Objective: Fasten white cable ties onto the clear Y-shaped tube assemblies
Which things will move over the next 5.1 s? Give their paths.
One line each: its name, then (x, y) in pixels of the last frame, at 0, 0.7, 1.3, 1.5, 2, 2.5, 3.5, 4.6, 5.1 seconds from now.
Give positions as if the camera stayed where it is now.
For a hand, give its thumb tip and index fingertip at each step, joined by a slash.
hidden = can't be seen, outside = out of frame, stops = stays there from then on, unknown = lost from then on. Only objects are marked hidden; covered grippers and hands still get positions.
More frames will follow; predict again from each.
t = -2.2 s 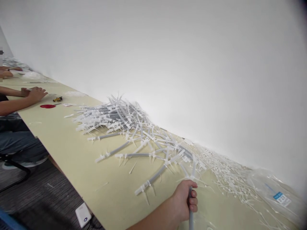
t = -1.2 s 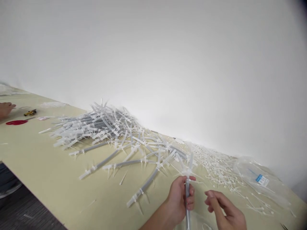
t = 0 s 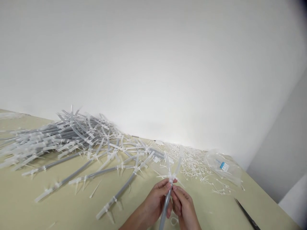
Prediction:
clear Y-shaped tube assembly: (168, 195) (169, 196) (169, 197) (169, 196) (169, 196) (170, 196) (168, 194) (168, 194) (153, 177)
left hand: (171, 182)/(177, 181) (173, 185)/(178, 183) (173, 184)/(178, 182) (173, 185)/(178, 182) (171, 183)/(178, 180) (172, 183)/(179, 181) (170, 182)/(174, 183) (171, 181)/(175, 185) (150, 165)/(152, 159)
right hand: (174, 185)/(174, 199) (175, 186)/(175, 200) (175, 185)/(176, 201) (175, 185)/(175, 200) (176, 186)/(177, 201) (176, 188)/(178, 207) (179, 184)/(176, 193) (177, 184)/(172, 190) (168, 192)/(162, 194)

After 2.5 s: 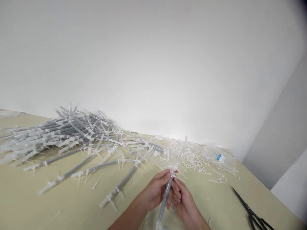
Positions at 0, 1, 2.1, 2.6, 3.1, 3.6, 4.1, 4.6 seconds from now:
clear Y-shaped tube assembly: (169, 184) (168, 182) (168, 183) (153, 168) (148, 166) (154, 165) (156, 160) (154, 156)
left hand: (171, 172)/(178, 171) (170, 171)/(173, 173) (170, 170)/(174, 175) (150, 156)/(151, 151) (142, 154)/(144, 149) (150, 156)/(149, 150) (164, 166)/(164, 158) (162, 168)/(162, 160)
right hand: (175, 177)/(177, 194) (178, 173)/(175, 181) (176, 174)/(172, 180) (167, 181)/(162, 183) (169, 182)/(161, 179) (162, 185)/(157, 182) (163, 184)/(164, 172) (177, 182)/(177, 170)

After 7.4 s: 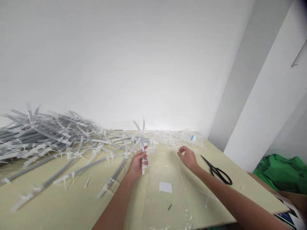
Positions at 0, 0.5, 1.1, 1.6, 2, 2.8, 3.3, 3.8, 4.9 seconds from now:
looped white cable tie: (183, 153) (187, 164) hidden hidden hidden hidden hidden hidden hidden
white cable tie: hidden hidden hidden hidden (161, 154) (160, 157) (154, 158) (155, 156) (157, 156)
left hand: (147, 153)/(147, 148) (148, 153)/(148, 148) (150, 156)/(150, 151) (150, 156)/(150, 152) (151, 155)/(152, 151) (151, 155)/(152, 152) (147, 152)/(148, 156) (154, 154)/(150, 159) (151, 153)/(148, 159)
right hand: (177, 153)/(178, 154) (186, 165)/(187, 164) (187, 168)/(188, 169) (170, 159)/(172, 159) (160, 154)/(161, 152) (163, 151)/(161, 151) (158, 159)/(156, 157) (158, 159)/(157, 158) (163, 156)/(162, 157)

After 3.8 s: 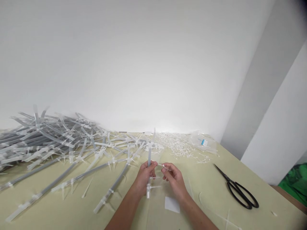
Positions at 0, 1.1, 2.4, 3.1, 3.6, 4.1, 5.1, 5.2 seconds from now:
clear Y-shaped tube assembly: (149, 158) (147, 159) (149, 159) (157, 161) (157, 162) (157, 162) (158, 164) (159, 164)
white cable tie: (161, 165) (162, 165) (165, 167) (165, 168) (165, 170) (165, 171) stops
left hand: (158, 162)/(155, 168) (156, 161)/(152, 167) (158, 162)/(156, 168) (165, 168)/(164, 172) (166, 169)/(163, 174) (166, 171)/(164, 175) (166, 174)/(163, 178) (166, 175)/(163, 178)
right hand: (163, 169)/(162, 167) (170, 165)/(169, 166) (170, 167)/(169, 164) (170, 166)/(169, 161) (168, 169)/(166, 162) (167, 170)/(166, 163) (166, 174)/(166, 163) (166, 175)/(166, 164)

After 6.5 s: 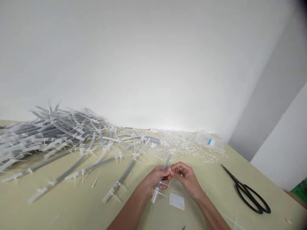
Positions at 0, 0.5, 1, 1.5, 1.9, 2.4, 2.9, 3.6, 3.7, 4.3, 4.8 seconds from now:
clear Y-shaped tube assembly: (166, 164) (166, 163) (162, 162) (162, 160) (163, 160) (162, 161) (164, 162) (160, 158) (160, 158) (161, 158) (163, 159)
left hand: (172, 169)/(171, 176) (171, 164)/(170, 173) (170, 163)/(169, 172) (170, 163)/(169, 171) (168, 161)/(168, 170) (170, 163)/(169, 170) (172, 167)/(170, 168) (170, 162)/(167, 163) (170, 162)/(167, 163) (171, 165)/(167, 167) (170, 163)/(170, 168)
right hand: (171, 172)/(172, 172) (171, 170)/(170, 169) (168, 170)/(166, 169) (168, 170)/(165, 170) (169, 169)/(166, 166) (169, 170)/(167, 171) (174, 166)/(171, 166) stops

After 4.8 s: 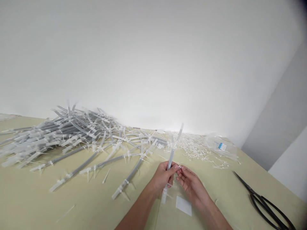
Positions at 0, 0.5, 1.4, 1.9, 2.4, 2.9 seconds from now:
white cable tie: (179, 167) (177, 169) (178, 169) (179, 172) (176, 175) (179, 169)

